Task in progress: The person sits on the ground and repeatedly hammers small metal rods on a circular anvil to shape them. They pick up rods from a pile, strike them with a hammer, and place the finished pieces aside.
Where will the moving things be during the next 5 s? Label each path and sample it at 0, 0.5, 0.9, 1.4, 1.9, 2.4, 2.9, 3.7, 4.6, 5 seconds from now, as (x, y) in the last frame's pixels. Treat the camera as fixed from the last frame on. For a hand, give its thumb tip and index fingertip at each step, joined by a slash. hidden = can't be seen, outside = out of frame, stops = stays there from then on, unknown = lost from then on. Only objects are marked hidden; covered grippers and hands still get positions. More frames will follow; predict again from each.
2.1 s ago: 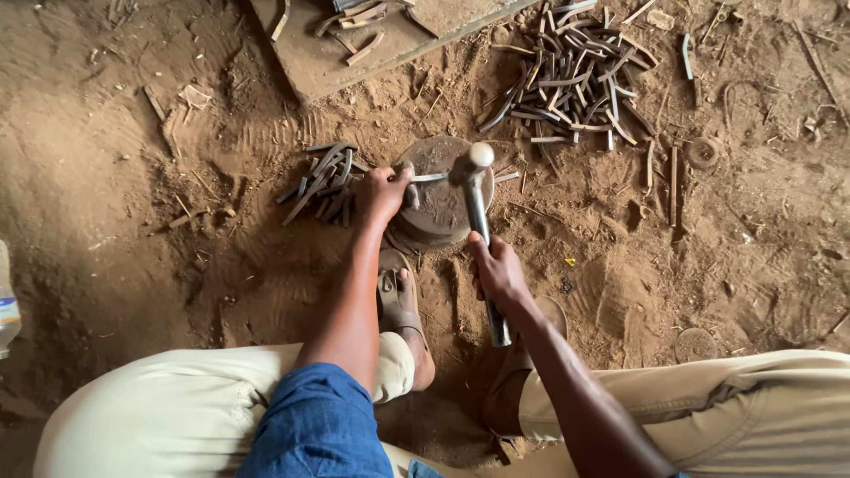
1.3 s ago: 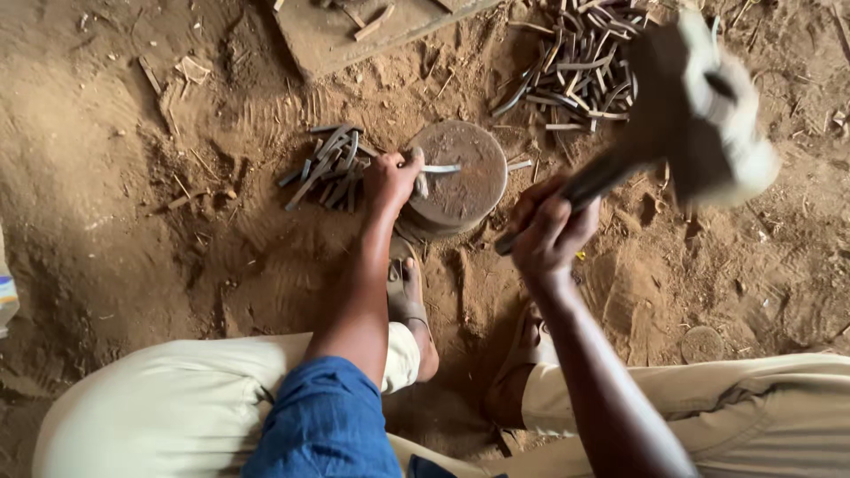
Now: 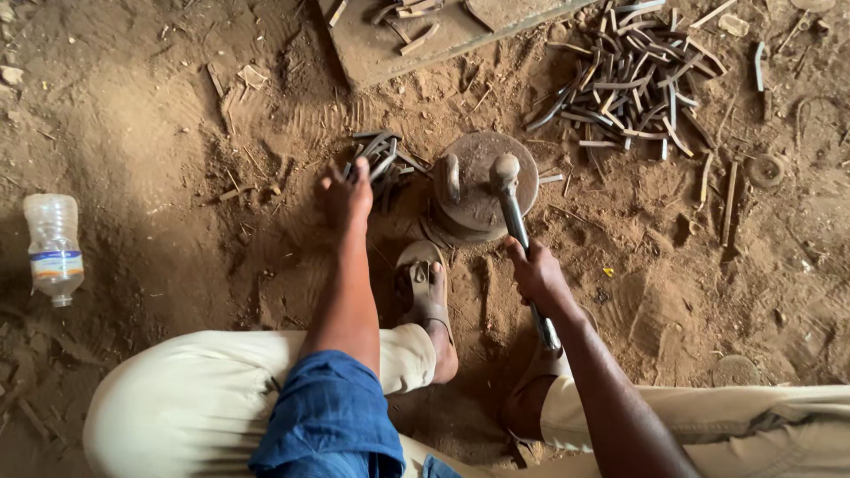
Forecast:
ball-peen hammer: (515, 223) (511, 237) (500, 275) (495, 234) (508, 222) (511, 225) (513, 223) (516, 220) (534, 221) (524, 223)
curved rusty metal rod: (420, 39) (420, 39) (423, 42) (443, 115) (453, 177) (454, 174) (469, 215) (477, 212) (465, 172) (468, 176)
left hand: (364, 157)/(329, 160) (391, 96)/(376, 83) (409, 75)/(396, 66) (418, 137)/(414, 139) (435, 172)/(432, 178) (433, 170)/(430, 179) (457, 227)/(468, 235) (467, 226)/(463, 231) (453, 174)/(446, 173) (454, 161)/(438, 172)
right hand: (510, 239)/(514, 254) (507, 259)/(514, 272) (497, 293)/(504, 300) (492, 249)/(497, 260) (506, 240)/(504, 258) (507, 243)/(507, 262) (509, 241)/(506, 259) (515, 238)/(512, 257) (527, 239)/(525, 257) (519, 240)/(515, 255)

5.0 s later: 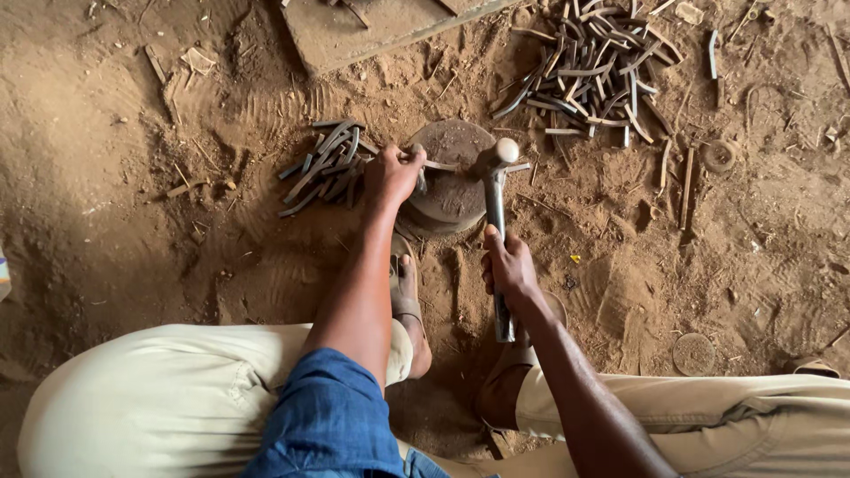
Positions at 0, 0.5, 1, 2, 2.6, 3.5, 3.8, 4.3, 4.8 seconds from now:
ball-peen hammer: (495, 212) (468, 209) (563, 191) (579, 156) (488, 209) (485, 211) (486, 214) (561, 162) (569, 181)
curved rusty metal rod: (437, 166) (429, 166) (435, 168) (437, 167) (430, 164) (308, 171) (325, 163) (352, 148) hidden
short straight metal rod: hidden hidden hidden hidden hidden (291, 209) (295, 195) (302, 170) (306, 171)
left hand: (422, 149)/(406, 161) (415, 146)/(410, 169) (418, 150)/(409, 173) (416, 148)/(410, 165) (413, 136)/(406, 152) (293, 185)/(311, 207) (318, 174)/(319, 189) (326, 173)/(327, 182) (328, 109)/(325, 110)
right hand: (491, 230)/(487, 245) (468, 219)/(465, 231) (510, 200)/(494, 215) (528, 202)/(521, 205) (480, 229)/(487, 243) (479, 232)/(484, 242) (472, 233)/(482, 250) (549, 192)/(544, 210) (555, 205)/(549, 230)

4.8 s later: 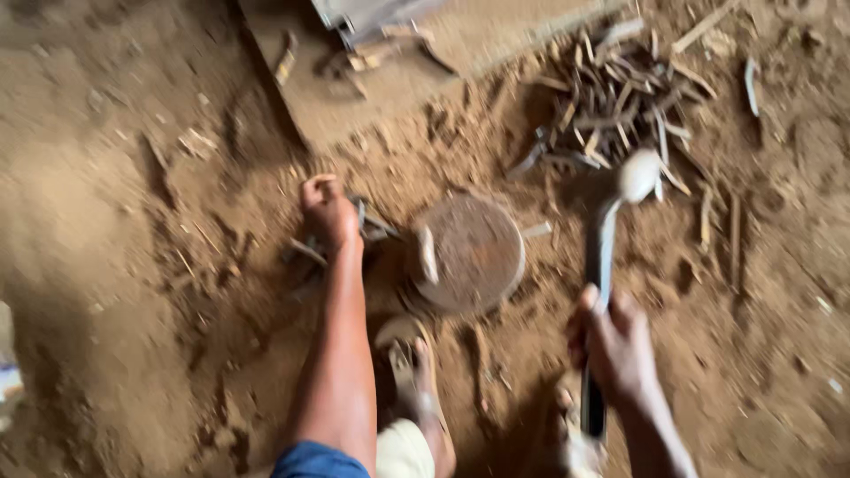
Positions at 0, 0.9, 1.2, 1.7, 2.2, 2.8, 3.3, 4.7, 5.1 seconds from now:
ball-peen hammer: (602, 259) (517, 294) (499, 302) (499, 273) (499, 272) (513, 275) (486, 279) (523, 260) (496, 272)
yellowish metal rod: hidden (375, 71) (386, 127) (425, 223) (447, 235) stops
left hand: (332, 180)/(330, 180) (357, 74)/(351, 80) (369, 121)/(364, 124) (408, 225)/(400, 225) (429, 215)/(416, 232) (425, 221)/(415, 233) stops

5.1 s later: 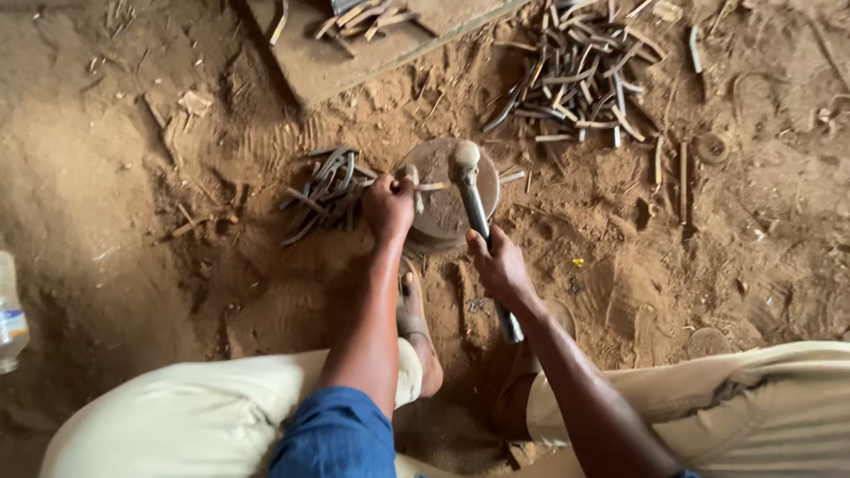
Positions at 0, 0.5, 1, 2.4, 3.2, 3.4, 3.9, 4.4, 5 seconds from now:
yellowish metal rod: (429, 186) (387, 175) hidden hidden hidden hidden hidden hidden hidden
reddish-brown metal rod: hidden hidden hidden (392, 168) (418, 187) (419, 177) (422, 179) (422, 183) (431, 183)
left hand: (411, 172)/(399, 183) (372, 170)/(370, 185) (332, 178)/(321, 185) (398, 186)/(397, 183) (413, 167)/(408, 170) (412, 166)/(405, 173) (404, 166)/(399, 181) (409, 168)/(403, 184) (414, 170)/(406, 183)
right hand: (472, 236)/(476, 247) (472, 238)/(478, 249) (472, 247)/(477, 253) (461, 243)/(469, 251) (472, 235)/(475, 246) (473, 236)/(475, 247) (479, 233)/(475, 248) (468, 231)/(470, 236) (482, 220)/(478, 221)

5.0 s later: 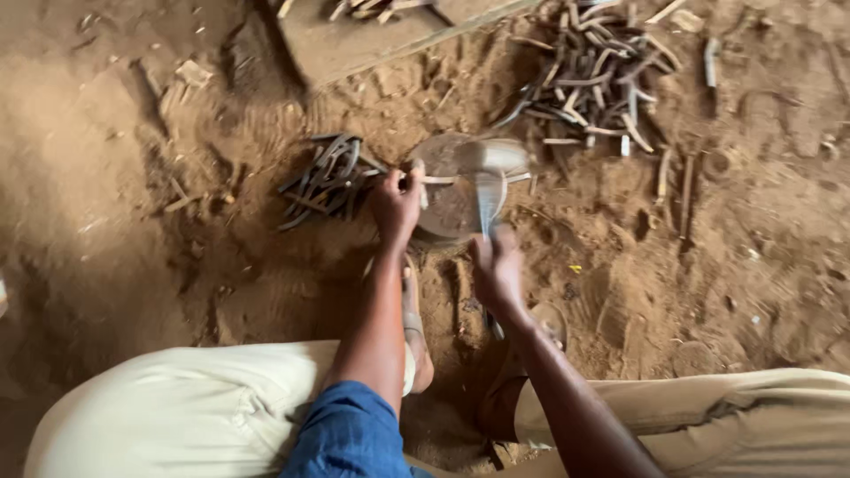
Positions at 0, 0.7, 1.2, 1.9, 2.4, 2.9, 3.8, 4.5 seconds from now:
ball-peen hammer: (487, 215) (486, 209) (486, 215) (522, 186) (492, 202) (498, 209) (524, 178) (497, 215)
reddish-brown metal rod: (434, 179) (429, 180) (429, 181) (424, 177) (423, 179) (423, 185) (431, 178) (368, 162)
left hand: (418, 165)/(409, 176) (413, 166)/(403, 174) (412, 171)/(402, 177) (409, 158)/(400, 171) (402, 157)/(399, 167) (410, 159)/(400, 173) (412, 164)/(405, 180) (341, 157)/(358, 178)
right hand: (486, 222)/(481, 223) (480, 227)/(474, 237) (485, 225)/(480, 239) (507, 214)/(500, 221) (483, 225)/(479, 241) (489, 220)/(481, 238) (501, 214)/(498, 217) (485, 233)/(498, 245)

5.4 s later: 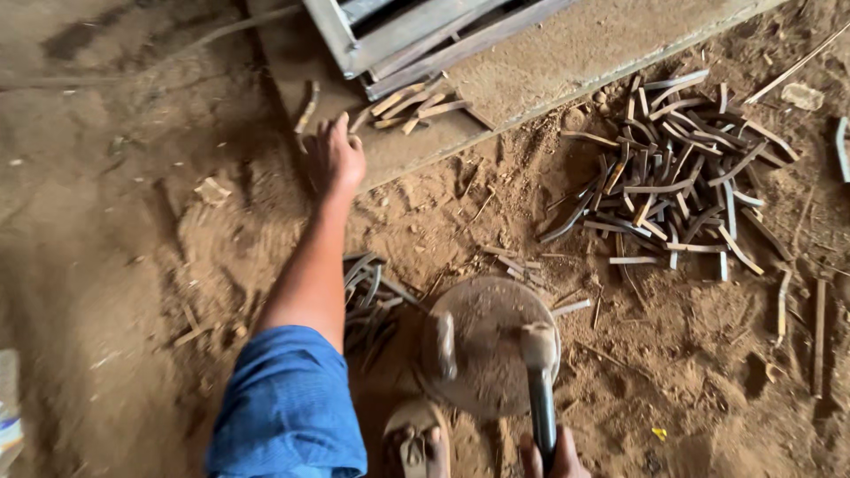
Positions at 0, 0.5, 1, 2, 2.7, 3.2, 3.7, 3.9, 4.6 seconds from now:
ball-peen hammer: (542, 405) (543, 407) (540, 413) (543, 349) (542, 350) (552, 362) (523, 373) (546, 364) (550, 360)
short dark curved metal rod: (359, 119) (370, 131) (371, 144) (448, 342) (460, 338) (468, 330) stops
left hand: (358, 140)/(344, 114) (360, 132)/(358, 134) (365, 147)/(363, 142) (439, 294)/(441, 282) (455, 283)/(444, 284) (455, 280)/(446, 301) (452, 281)/(452, 303) (453, 282)/(448, 303) (456, 286)/(455, 303)
right hand: (527, 435)/(543, 438) (527, 430)/(544, 439) (523, 436)/(540, 433) (529, 374)/(541, 374) (532, 380)/(540, 380) (533, 386)/(542, 393) (523, 392)/(521, 400) (540, 389)/(534, 402) (541, 388)/(535, 392)

